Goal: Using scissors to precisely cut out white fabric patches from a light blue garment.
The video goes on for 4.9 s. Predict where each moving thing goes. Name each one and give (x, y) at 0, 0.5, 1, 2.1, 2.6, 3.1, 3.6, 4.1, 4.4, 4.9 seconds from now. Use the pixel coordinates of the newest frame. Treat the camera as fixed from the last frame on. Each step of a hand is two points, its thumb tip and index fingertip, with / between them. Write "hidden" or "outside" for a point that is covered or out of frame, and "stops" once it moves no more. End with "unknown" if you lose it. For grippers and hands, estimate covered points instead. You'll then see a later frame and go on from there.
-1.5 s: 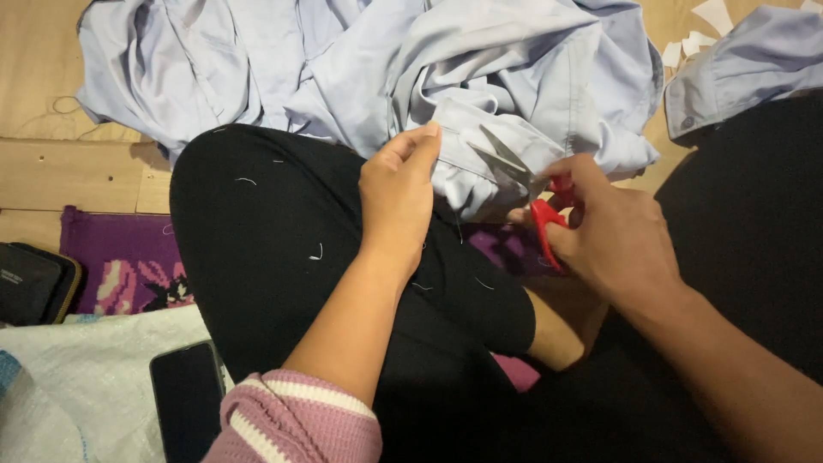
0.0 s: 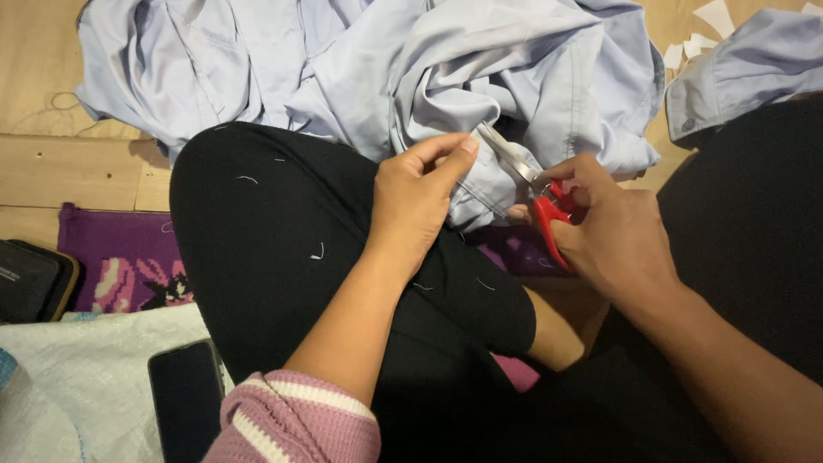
red-handled scissors: (538, 192) (545, 189) (584, 169) (613, 144) (609, 153) (606, 153) (539, 191) stops
left hand: (475, 145)/(476, 141) (477, 149)/(479, 146) (503, 183)/(500, 172) (490, 176)/(503, 151) (478, 184)/(509, 162) (538, 191)/(500, 178) (462, 128)/(431, 187) (452, 123)/(420, 183) (452, 124)/(425, 184) (460, 127)/(431, 186)
right hand: (514, 216)/(546, 185) (531, 211)/(555, 179) (539, 186)/(569, 155) (562, 179)/(604, 136) (566, 161)/(571, 157) (542, 193)/(580, 165) (525, 226)/(548, 168) (536, 222)/(553, 172) (524, 225)/(547, 180) (541, 223)/(549, 177)

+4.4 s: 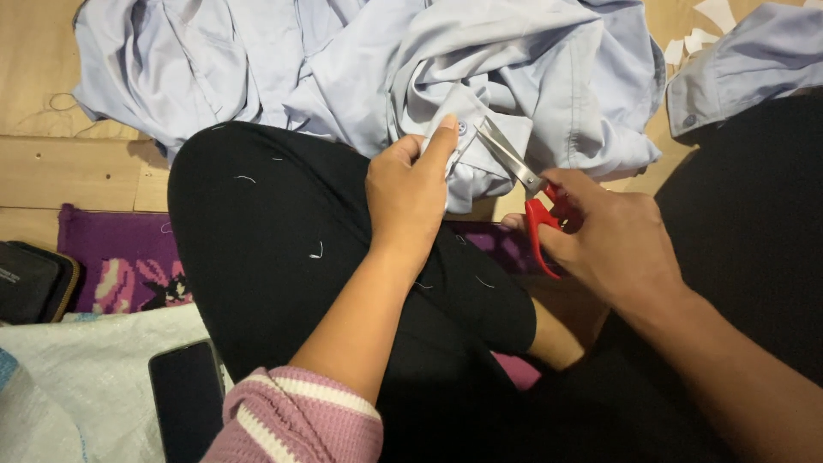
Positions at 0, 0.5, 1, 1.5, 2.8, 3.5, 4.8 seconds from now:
red-handled scissors: (536, 193) (536, 189) (590, 164) (619, 149) (633, 162) (604, 191) (650, 157)
light blue button-up shirt: (431, 75) (429, 75) (430, 75) (431, 76) (443, 125) (442, 105) (449, 117)
left hand: (450, 122)/(423, 182) (458, 124)/(430, 184) (486, 150)/(463, 158) (548, 223)/(512, 188) (506, 167)/(502, 176) (501, 172)/(503, 180) (562, 214)/(518, 217)
right hand: (524, 223)/(547, 177) (541, 220)/(549, 174) (548, 166)/(568, 158) (546, 187)/(584, 153) (568, 203)/(593, 181) (555, 223)/(575, 210) (580, 180)/(615, 167)

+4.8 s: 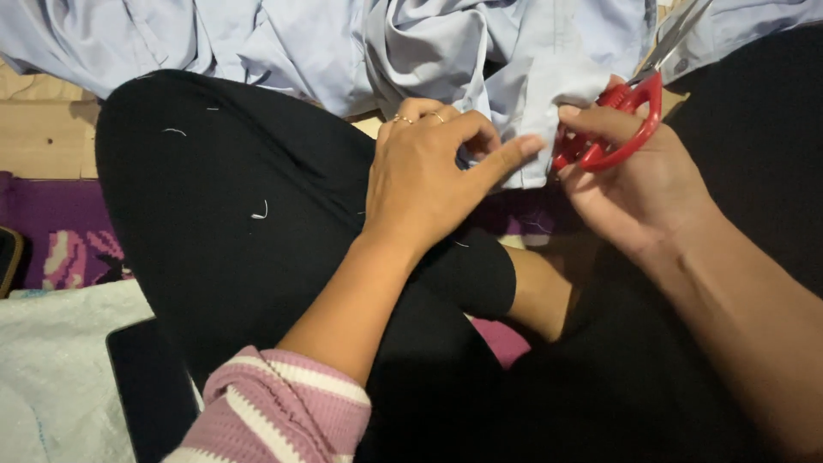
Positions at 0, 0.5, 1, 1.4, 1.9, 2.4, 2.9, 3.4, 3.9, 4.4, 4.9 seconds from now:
red-handled scissors: (637, 87) (590, 113) (603, 121) (615, 94) (565, 107) (612, 104) (583, 107) (583, 104) (562, 113) (570, 98) (571, 110)
left hand: (539, 154)/(493, 166) (469, 143)/(473, 146) (518, 167)/(480, 172) (479, 132)/(478, 123) (495, 164)/(493, 148) (499, 170)/(495, 155) (516, 161)/(495, 158) (488, 150)/(481, 129) (512, 150)/(474, 88) (473, 99)/(477, 103) (489, 129)/(479, 103)
right hand: (560, 120)/(598, 103) (546, 165)/(571, 117) (534, 164)/(555, 143) (566, 141)/(604, 93) (509, 152)/(558, 103) (545, 121)/(596, 103) (531, 136)/(571, 111) (528, 136)/(572, 108) (522, 162)/(556, 119) (527, 158)/(553, 108) (523, 153)/(544, 113)

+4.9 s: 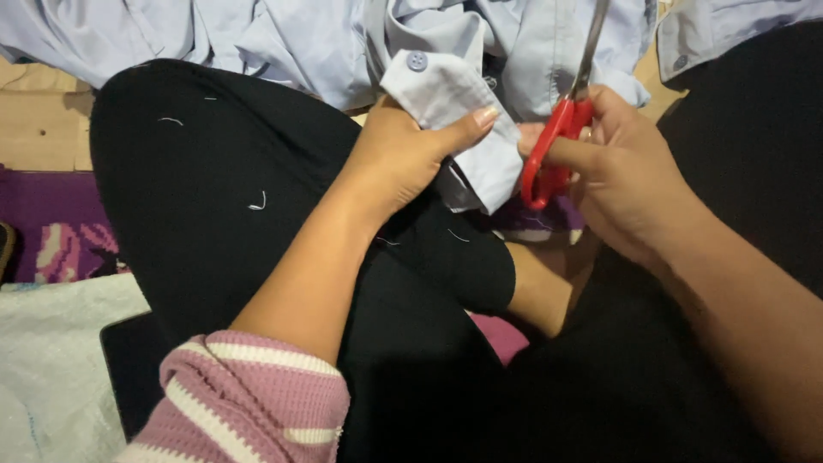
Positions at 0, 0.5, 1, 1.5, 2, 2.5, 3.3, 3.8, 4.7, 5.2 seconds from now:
red-handled scissors: (574, 103) (572, 100) (539, 176) (532, 168) (535, 168) (536, 165) (564, 129) (560, 116) (552, 153) (551, 157)
left hand: (492, 121)/(482, 96) (470, 108)/(461, 90) (441, 95)/(438, 111) (445, 99)/(451, 94) (444, 98)/(446, 99) (443, 98)/(442, 100) (443, 98)/(445, 98) (479, 117)/(483, 105) (472, 105)/(465, 84) (474, 111)/(467, 88)
right hand: (525, 146)/(546, 107) (544, 132)/(570, 75) (518, 207)/(526, 176) (514, 207)/(536, 176) (514, 210)/(539, 177) (514, 210)/(544, 168) (536, 168)/(556, 136) (519, 159)/(557, 104) (526, 199)/(546, 158) (526, 203)/(542, 162)

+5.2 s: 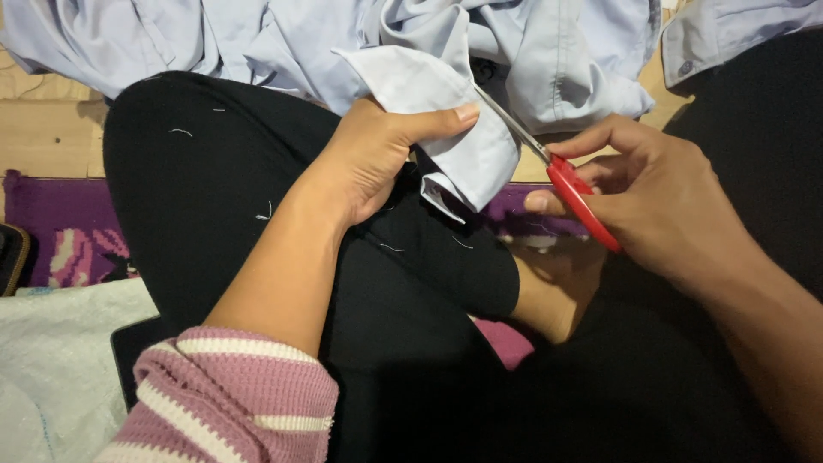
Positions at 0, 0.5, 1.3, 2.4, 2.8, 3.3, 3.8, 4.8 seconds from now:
red-handled scissors: (553, 163) (551, 122) (625, 95) (564, 134) (560, 123) (540, 115) (558, 109) (643, 84)
light blue button-up shirt: (418, 51) (419, 46) (422, 45) (427, 52) (425, 42) (424, 43) (421, 45) (424, 36)
left hand: (476, 118)/(470, 95) (512, 148)/(512, 104) (437, 100)/(404, 63) (377, 85)/(337, 61) (499, 135)/(489, 121) (534, 105)/(499, 153) (549, 140)/(508, 165) (506, 139)/(492, 90)
right hand: (529, 209)/(545, 168) (504, 177)/(551, 115) (575, 162)/(604, 89) (521, 165)/(554, 129) (518, 150)/(549, 117) (512, 155)/(536, 106) (526, 147)/(546, 108) (589, 105)/(617, 82)

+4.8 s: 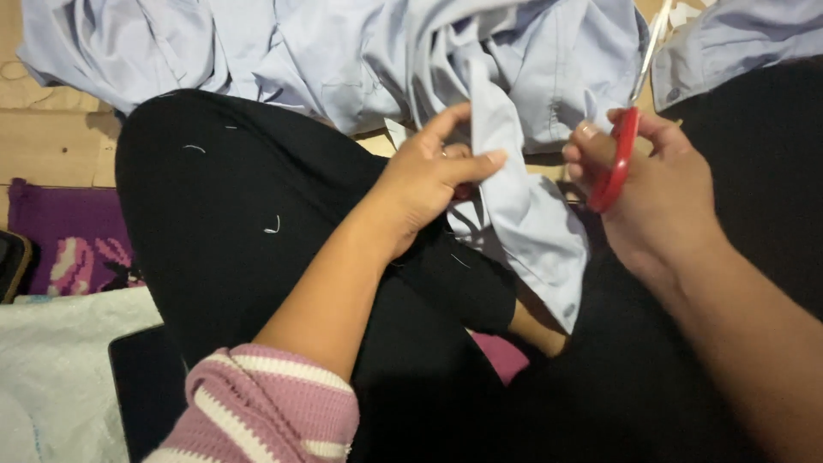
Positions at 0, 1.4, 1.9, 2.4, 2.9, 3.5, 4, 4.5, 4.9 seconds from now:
red-handled scissors: (631, 116) (645, 103) (631, 17) (623, 85) (647, 9) (656, 21) (721, 19) outside (560, 79)
light blue button-up shirt: (427, 67) (403, 19) outside outside (371, 6) outside outside outside (377, 0)
left hand: (504, 165)/(490, 117) (455, 82)/(434, 66) (527, 92)/(512, 103) (461, 57)/(432, 85) (415, 81)/(411, 119) (410, 77)/(416, 103) (413, 82)/(402, 84) (544, 137)/(554, 101) (495, 5)/(452, 80)
right hand: (582, 135)/(607, 113) (593, 131)/(616, 104) (553, 63)/(591, 41) (560, 79)/(589, 89) (585, 21)/(643, 5) (577, 42)/(652, 18) (646, 50)/(715, 27) (531, 37)/outside (525, 104)/(554, 68)

